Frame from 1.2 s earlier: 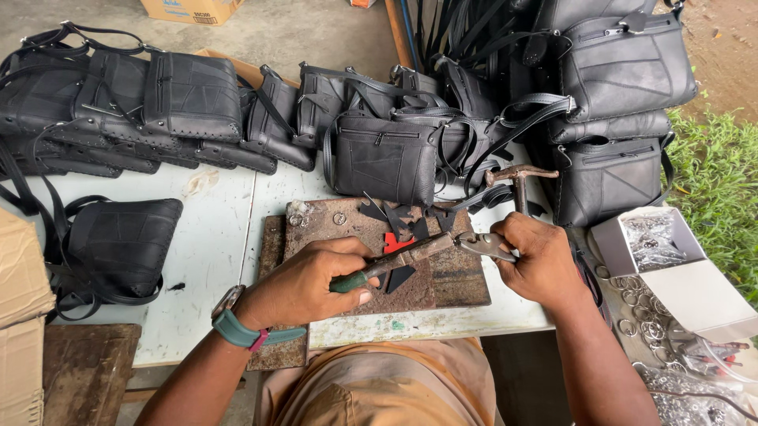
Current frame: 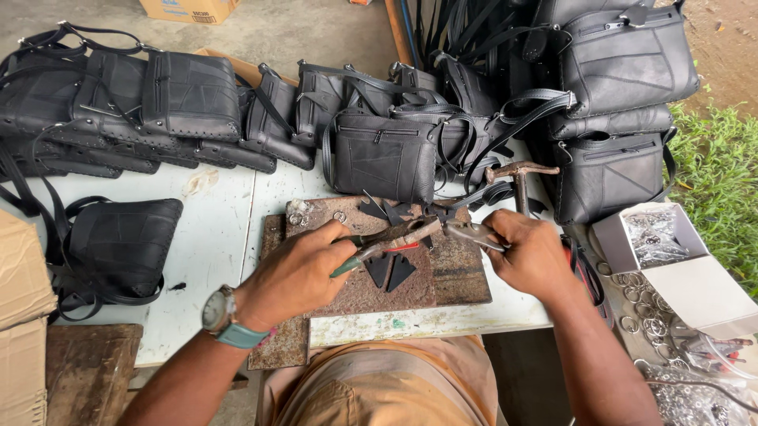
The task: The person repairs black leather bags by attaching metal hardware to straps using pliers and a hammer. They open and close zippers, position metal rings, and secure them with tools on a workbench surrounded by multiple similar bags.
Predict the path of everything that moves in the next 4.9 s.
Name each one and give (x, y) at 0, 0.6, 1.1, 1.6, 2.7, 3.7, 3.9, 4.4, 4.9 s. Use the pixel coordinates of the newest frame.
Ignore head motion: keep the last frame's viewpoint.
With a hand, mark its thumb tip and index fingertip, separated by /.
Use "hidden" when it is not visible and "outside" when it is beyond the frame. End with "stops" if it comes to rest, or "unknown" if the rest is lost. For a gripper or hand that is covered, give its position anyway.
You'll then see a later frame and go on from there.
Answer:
green-handled pliers: (385, 243) (379, 243) (390, 185) (405, 205) (406, 203) (396, 200) (402, 203) (373, 239) (366, 242)
steel pliers: (478, 238) (464, 235) (434, 240) (436, 242) (435, 240) (431, 240) (432, 237) (459, 226) (455, 228)
metal ring with black leather tab: (442, 218) (437, 215) (413, 221) (416, 222) (415, 219) (410, 213) (414, 212) (422, 226) (419, 230)
left hand: (352, 270)/(350, 257) (361, 282)/(355, 269) (404, 239)/(398, 214) (406, 239)/(398, 224) (403, 228)/(396, 220) (398, 223)/(388, 220) (399, 227)/(390, 224) (352, 272)/(351, 259) (345, 276)/(339, 267)
right hand: (483, 242)/(490, 232) (460, 235)/(467, 232) (423, 246)/(439, 255) (423, 246)/(439, 255) (421, 247)/(434, 244) (418, 247)/(436, 252) (423, 240)/(438, 251) (470, 236)/(468, 218) (470, 238)/(472, 224)

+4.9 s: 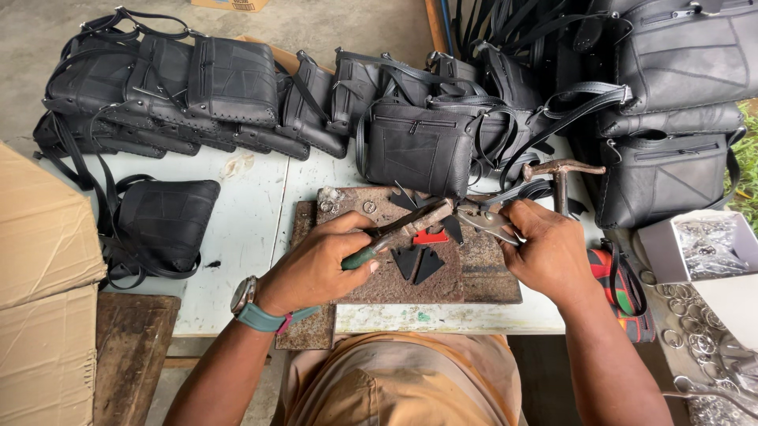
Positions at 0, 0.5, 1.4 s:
green-handled pliers: (399, 233) (392, 238) (380, 234)
steel pliers: (490, 225) (486, 227) (476, 235)
left hand: (377, 266)/(370, 256) (362, 271)/(358, 261) (331, 257)/(341, 244)

